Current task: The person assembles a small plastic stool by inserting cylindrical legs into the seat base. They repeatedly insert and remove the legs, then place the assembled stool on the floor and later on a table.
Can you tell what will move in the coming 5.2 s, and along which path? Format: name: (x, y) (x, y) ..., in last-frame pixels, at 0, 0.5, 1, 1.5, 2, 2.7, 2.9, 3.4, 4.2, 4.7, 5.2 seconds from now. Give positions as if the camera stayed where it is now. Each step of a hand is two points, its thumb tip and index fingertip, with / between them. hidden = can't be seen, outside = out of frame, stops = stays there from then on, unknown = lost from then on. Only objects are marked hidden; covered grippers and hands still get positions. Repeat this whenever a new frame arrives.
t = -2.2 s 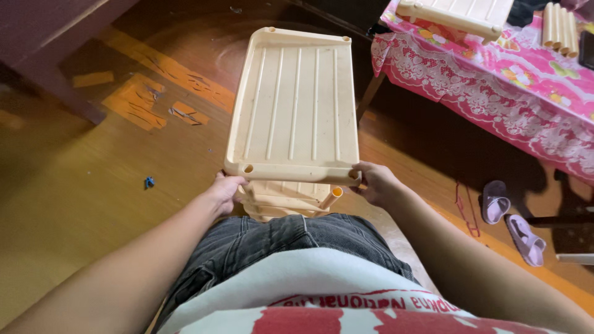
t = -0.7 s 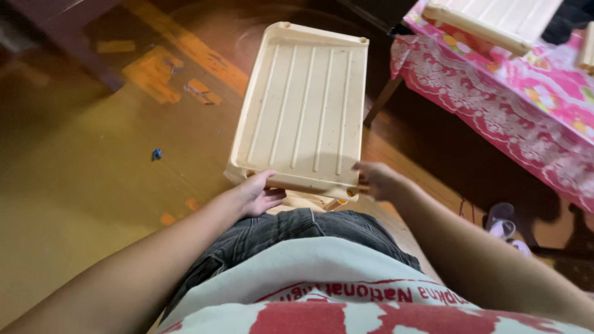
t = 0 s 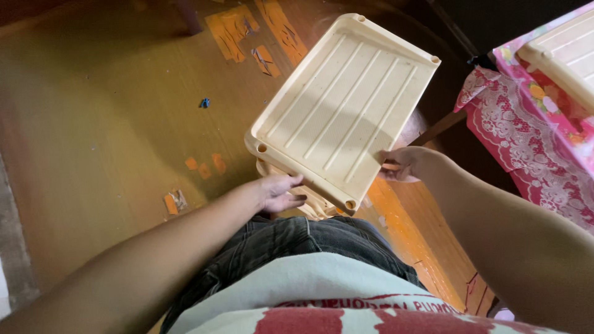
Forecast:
cream ribbed plastic tray: (343, 111) (363, 123) (370, 153) (380, 154) (369, 156) (360, 151) (349, 152) (355, 149) (359, 156) (348, 134) (341, 134)
cream plastic tiered rack with posts: (302, 197) (316, 205) (334, 228) (335, 229) (316, 216) (369, 243) (381, 248) (395, 248) (414, 252) hidden hidden
left hand: (303, 177)/(308, 180) (287, 151)/(289, 149) (283, 166)/(282, 169) (291, 185)/(288, 181) (274, 137)/(275, 142) (319, 176)/(332, 154) (353, 201)/(360, 181) (359, 211)/(364, 200) (374, 212)/(383, 203) (418, 238)/(422, 229) (398, 244)/(407, 224)
right hand: (381, 152)/(378, 157) (371, 173)/(364, 177) (366, 209)/(355, 210) (414, 201)/(403, 204) (385, 217)/(365, 215) (443, 249)/(437, 244) (428, 251)/(424, 239) (434, 251)/(425, 236) (446, 257)/(438, 248) (443, 252)/(428, 240) (438, 244)/(422, 238)

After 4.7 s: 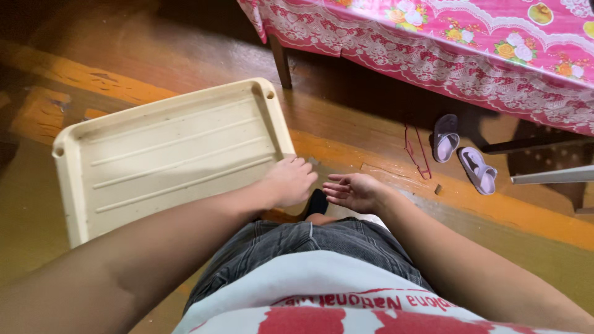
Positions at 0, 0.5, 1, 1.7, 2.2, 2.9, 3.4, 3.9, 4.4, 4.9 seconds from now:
cream ribbed plastic tray: (176, 162) (175, 165) (171, 159) (163, 154) (163, 152) (160, 161) (160, 161) (163, 161) (182, 181) (203, 170)
left hand: (306, 192)/(307, 180) (300, 206)/(298, 183) (293, 200)/(289, 175) (280, 202)/(280, 185) (276, 209)/(277, 187) (274, 213)/(275, 191) (272, 215)/(277, 191) (284, 216)/(288, 186) (298, 228)/(305, 206) (320, 224)/(320, 220)
right hand: (342, 180)/(328, 178) (334, 176)/(324, 180) (296, 176)/(284, 182) (283, 170)/(276, 178) (280, 172)/(273, 181) (278, 174)/(271, 182) (278, 176)/(272, 183) (295, 184)/(287, 190) (318, 204)/(313, 211) (319, 172)/(314, 181)

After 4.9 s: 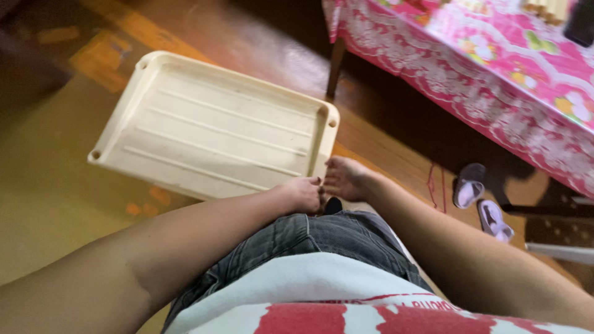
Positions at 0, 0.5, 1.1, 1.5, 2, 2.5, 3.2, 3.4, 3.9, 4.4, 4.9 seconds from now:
cream ribbed plastic tray: (221, 130) (229, 140) (251, 123) (285, 119) (294, 113) (302, 109) (294, 105) (299, 102) (321, 72) (319, 66) (319, 86)
cream plastic tiered rack with posts: hidden hidden (241, 183) (267, 181) (275, 183) (275, 174) (262, 163) (257, 155) (267, 143) stops
left hand: (314, 214)/(315, 211) (193, 175)/(185, 174) (223, 149)/(220, 147) (252, 136)/(244, 130) (267, 139)/(268, 148) (276, 163)/(280, 169) (307, 199)/(309, 205) (313, 200)/(312, 203) (338, 157)/(336, 160) (337, 141)/(336, 145) (337, 165)/(339, 175)
right hand: (328, 165)/(320, 173) (318, 169)/(319, 166) (337, 161)/(342, 158) (362, 180)/(368, 178) (355, 182)/(362, 180) (362, 179)/(362, 179) (358, 210)/(346, 199) (355, 208)/(341, 199) (336, 160)/(322, 163) (323, 153)/(312, 155) (333, 181)/(323, 184)

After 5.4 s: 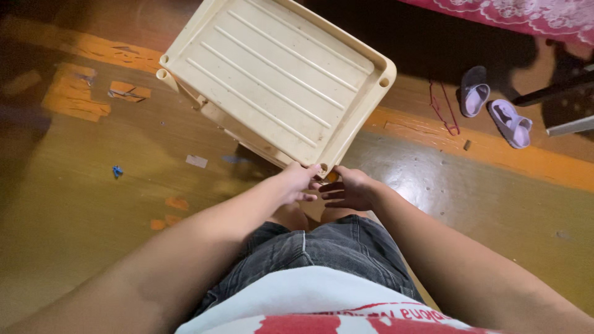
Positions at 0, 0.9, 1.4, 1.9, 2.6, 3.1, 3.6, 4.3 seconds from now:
cream ribbed plastic tray: (280, 78) (279, 100) (270, 108) (274, 114) (234, 136) (245, 132) (242, 119) (256, 104)
cream plastic tiered rack with posts: (255, 139) (248, 151) (289, 173) (327, 173) (294, 211) (307, 225) (287, 239) (196, 308)
left hand: (320, 166)/(323, 174) (333, 178)/(336, 181) (358, 168)/(362, 172) (323, 178)/(325, 180) (297, 191)/(300, 195) (301, 195)/(295, 192) (314, 189)/(310, 171) (324, 171)/(320, 150)
right hand: (334, 166)/(321, 182) (378, 169)/(368, 168) (435, 150)/(420, 153) (434, 148)/(423, 150) (400, 145)/(391, 149) (348, 163)/(342, 168) (348, 163)/(335, 164) (336, 143)/(332, 145)

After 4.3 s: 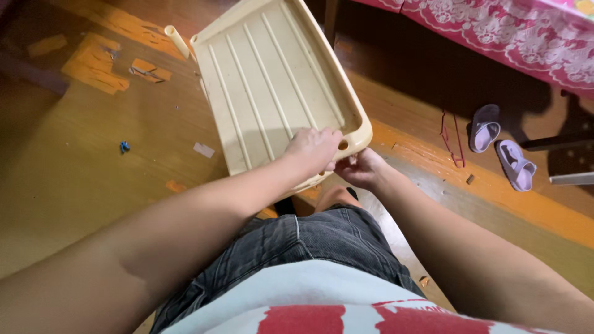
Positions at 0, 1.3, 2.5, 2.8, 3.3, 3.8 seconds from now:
cream ribbed plastic tray: (277, 91) (273, 95) (276, 100) (287, 98) stops
cream cylindrical plastic leg: hidden (339, 155) (370, 173) (374, 173) (374, 175) (376, 170)
left hand: (331, 164)/(331, 142) (313, 172)/(305, 144) (311, 161)/(294, 175) (314, 156)/(310, 157) (319, 155)/(310, 156) (320, 153)/(313, 155)
right hand: (346, 143)/(342, 143) (330, 165)/(329, 149) (319, 194)/(332, 190) (327, 194)/(338, 186) (328, 187)/(335, 187) (338, 192)/(334, 187)

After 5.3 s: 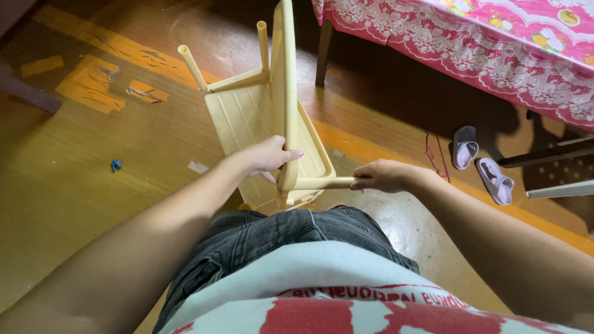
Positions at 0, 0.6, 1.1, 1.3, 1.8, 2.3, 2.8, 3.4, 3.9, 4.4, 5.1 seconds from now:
cream ribbed plastic tray: (285, 100) (286, 106) (285, 107) (285, 107) (288, 100) (282, 96) (282, 100) (286, 96) (284, 92) (294, 71) (297, 79)
cream cylindrical plastic leg: (343, 183) (343, 186) (341, 189) (340, 187) (326, 185) (339, 178) (341, 181) (330, 178) (348, 158) (316, 131) (323, 137)
left hand: (302, 153)/(294, 155) (306, 156)/(297, 158) (306, 158)/(296, 158) (305, 159)/(297, 160) (298, 148)/(287, 154) (293, 142)/(283, 150) (296, 146)/(285, 154) (298, 138)/(286, 147) (301, 106)/(293, 118) (284, 111)/(268, 98) (288, 97)/(268, 90)
right hand: (353, 187)/(361, 189) (338, 196)/(337, 185) (330, 199)/(326, 188) (333, 197)/(328, 189) (300, 194)/(311, 195) (303, 186)/(315, 186) (304, 185)/(316, 185) (311, 187)/(322, 188) (303, 167)/(312, 153) (280, 125)/(294, 114) (292, 122)/(297, 134)

